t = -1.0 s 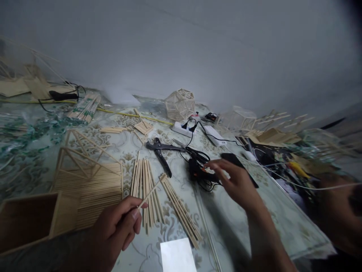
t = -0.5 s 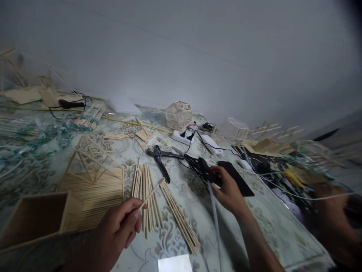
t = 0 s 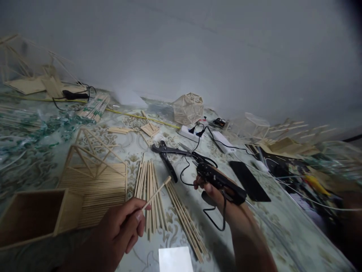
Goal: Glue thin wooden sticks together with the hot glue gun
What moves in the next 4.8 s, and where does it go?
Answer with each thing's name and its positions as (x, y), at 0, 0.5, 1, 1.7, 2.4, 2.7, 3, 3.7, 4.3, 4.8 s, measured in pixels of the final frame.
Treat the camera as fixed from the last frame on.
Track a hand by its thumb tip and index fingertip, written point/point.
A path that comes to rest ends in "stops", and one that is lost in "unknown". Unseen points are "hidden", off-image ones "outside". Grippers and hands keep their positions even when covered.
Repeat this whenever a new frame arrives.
thin wooden stick with small end block: (154, 196) (155, 197) (155, 198) (156, 197) (158, 199) (159, 200) (159, 200) (159, 201) (159, 201) (147, 188)
black hot glue gun: (228, 176) (242, 179) (245, 174) (285, 176) (210, 207) (207, 207) (206, 208) (209, 207) (211, 205) (203, 177)
left hand: (143, 208)/(151, 213) (142, 212)/(150, 215) (143, 215)/(149, 216) (145, 213)/(149, 215) (147, 216)/(151, 225) (145, 215)/(153, 223) (147, 217)/(153, 226) (146, 217)/(151, 229) (147, 217)/(150, 228) (139, 202)/(144, 204)

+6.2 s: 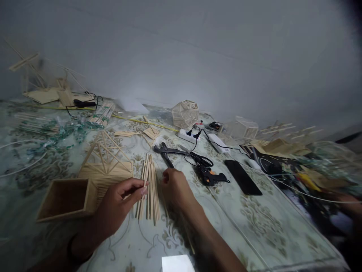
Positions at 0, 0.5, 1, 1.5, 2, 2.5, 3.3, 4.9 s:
thin wooden stick with small end block: (145, 180) (148, 188) (149, 191) (149, 193) (152, 194) (152, 195) (160, 222) (160, 220)
thin wooden stick: (164, 195) (159, 188) (157, 191) (154, 194) (156, 190) (157, 190) (164, 225) (164, 224)
left hand: (147, 189)/(149, 188) (149, 193)/(151, 195) (150, 194)/(151, 197) (151, 195)/(151, 199) (153, 200)/(154, 203) (155, 201)/(157, 204) (166, 234)/(162, 238) (164, 229)/(163, 236)
right hand: (166, 182)/(162, 179) (154, 188)/(158, 188) (151, 193)/(156, 192) (149, 194)/(155, 191) (152, 190)/(156, 192) (153, 191)/(156, 194) (177, 215)/(164, 195) (171, 206)/(166, 201)

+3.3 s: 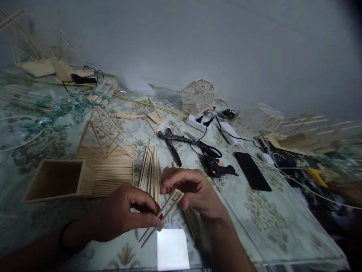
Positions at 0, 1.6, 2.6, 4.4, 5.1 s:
thin wooden stick with small end block: (159, 214) (159, 212) (160, 213) (142, 183) (143, 181)
thin wooden stick: (163, 218) (163, 216) (164, 218) (148, 183) (148, 181)
black hot glue gun: (219, 168) (219, 168) (219, 168) (219, 168) (232, 162)
left hand: (164, 226)/(160, 227) (164, 220)/(162, 226) (164, 223)/(160, 228) (150, 180)/(148, 183) (153, 179)/(148, 177)
right hand: (181, 213)/(166, 188) (174, 200)/(168, 194) (181, 203)/(169, 192) (236, 176)/(230, 165) (227, 168)/(226, 161)

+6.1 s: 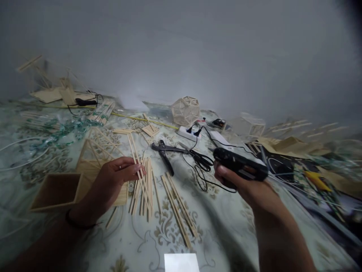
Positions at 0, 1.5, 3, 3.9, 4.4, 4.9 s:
thin wooden stick with small end block: (137, 170) (143, 178) (143, 178) (141, 177) stops
thin wooden stick: (141, 169) (147, 177) (146, 177) stops

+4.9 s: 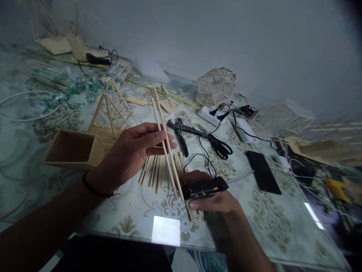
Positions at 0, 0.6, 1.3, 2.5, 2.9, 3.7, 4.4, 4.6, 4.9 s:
thin wooden stick with small end block: (164, 147) (157, 143) (164, 158) (163, 163) (162, 163) (154, 134) (157, 145) (155, 140) (155, 138)
thin wooden stick: (169, 147) (161, 143) (167, 158) (167, 163) (166, 163) (158, 133) (161, 144) (159, 139) (159, 137)
black hot glue gun: (204, 188) (229, 160) (227, 168) stops
tiny wooden spacer piece: hidden hidden hidden hidden hidden hidden (179, 171) (177, 179) (175, 181)
left hand: (167, 132)/(167, 136) (163, 134)/(161, 137) (176, 151)/(169, 156) (177, 152)/(169, 158) (176, 150)/(168, 157) (160, 133)/(159, 142) (161, 134)/(159, 135) (159, 130)/(157, 132) (158, 129)/(157, 130)
right hand: (191, 211)/(184, 197) (225, 165)/(224, 160) (184, 121)/(181, 123) (161, 118)/(162, 115) (160, 117)/(162, 113) (140, 96)/(143, 92) (179, 174)/(176, 168) (176, 181)/(177, 175) (174, 181)/(175, 177)

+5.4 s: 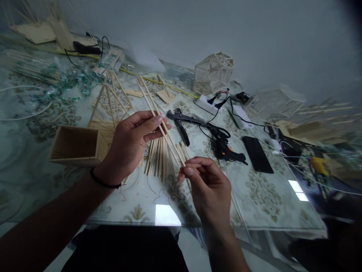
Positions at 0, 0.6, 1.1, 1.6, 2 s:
right hand: (183, 167)/(189, 164) (182, 166)/(188, 160) (180, 166)/(187, 164) (181, 170)/(187, 167) (180, 170)/(180, 166)

